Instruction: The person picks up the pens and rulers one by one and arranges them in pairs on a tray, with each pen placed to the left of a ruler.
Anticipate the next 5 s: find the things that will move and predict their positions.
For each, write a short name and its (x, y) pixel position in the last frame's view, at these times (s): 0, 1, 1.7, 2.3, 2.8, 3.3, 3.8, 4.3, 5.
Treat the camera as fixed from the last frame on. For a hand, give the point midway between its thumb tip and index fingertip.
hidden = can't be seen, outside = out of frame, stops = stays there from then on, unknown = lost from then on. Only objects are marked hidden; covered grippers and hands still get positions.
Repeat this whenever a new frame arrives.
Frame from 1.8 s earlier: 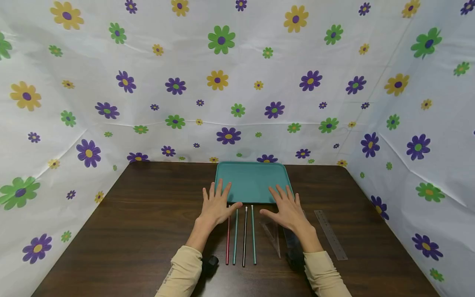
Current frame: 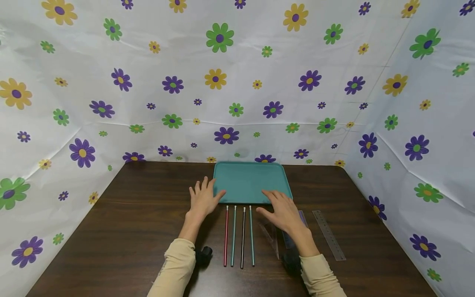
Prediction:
right hand: (263, 201) (255, 203) (247, 205) (239, 210) (233, 212) (229, 214) (228, 215) (227, 216) (225, 218)

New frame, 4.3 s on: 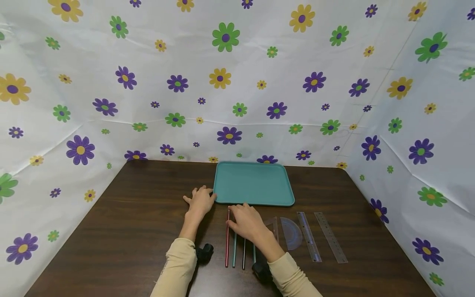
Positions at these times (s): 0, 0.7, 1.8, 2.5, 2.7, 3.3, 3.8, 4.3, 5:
red pencil: (228, 236) (228, 236) (228, 236) (228, 237) (227, 236) (228, 234) (230, 226) (231, 220) (232, 212)
right hand: (230, 216) (228, 219) (226, 223) (228, 221) (228, 219) (228, 215) (229, 208) (230, 202) (231, 198)

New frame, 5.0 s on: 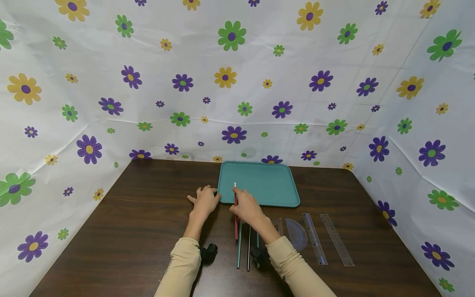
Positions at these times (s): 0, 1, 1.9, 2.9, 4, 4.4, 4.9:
red pencil: (236, 212) (235, 201) (233, 193) (227, 187) (223, 184) stops
right hand: (235, 198) (235, 191) (232, 190) (228, 192) (224, 190) stops

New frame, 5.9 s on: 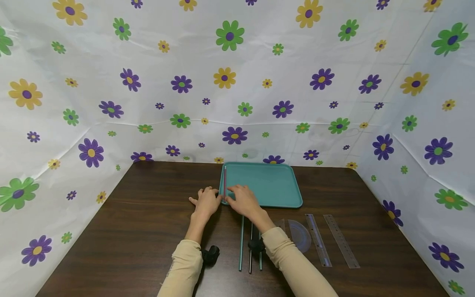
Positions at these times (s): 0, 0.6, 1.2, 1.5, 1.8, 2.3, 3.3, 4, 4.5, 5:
right hand: (229, 194) (234, 196) (242, 199) (245, 200) (250, 203) (256, 205) (267, 216) (273, 230) (273, 234) (274, 235)

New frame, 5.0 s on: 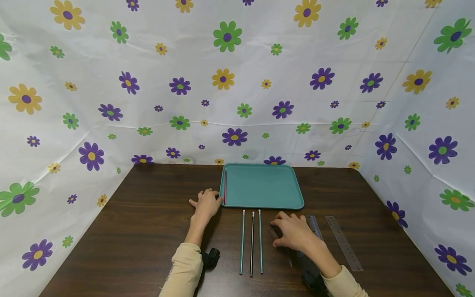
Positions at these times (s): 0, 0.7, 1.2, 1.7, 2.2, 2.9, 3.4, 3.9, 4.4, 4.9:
clear triangular set square: (281, 238) (279, 235) (278, 233) (278, 231) (274, 225) (263, 214) (256, 202) (249, 193) (244, 189) (241, 188)
right hand: (275, 237) (277, 236) (276, 236) (275, 234) (272, 227) (260, 215) (253, 205) (247, 194) (243, 190) (239, 188)

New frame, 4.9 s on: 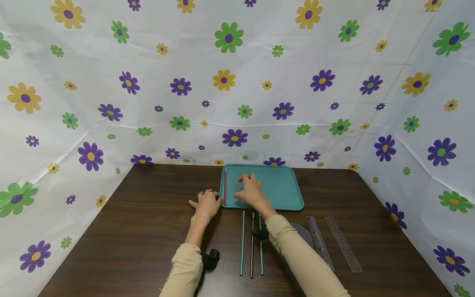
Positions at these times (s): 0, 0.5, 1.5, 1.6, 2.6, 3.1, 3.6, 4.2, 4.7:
right hand: (239, 189) (239, 193) (235, 192) (235, 192) (233, 192) (234, 193) (236, 197) (238, 202) (239, 207)

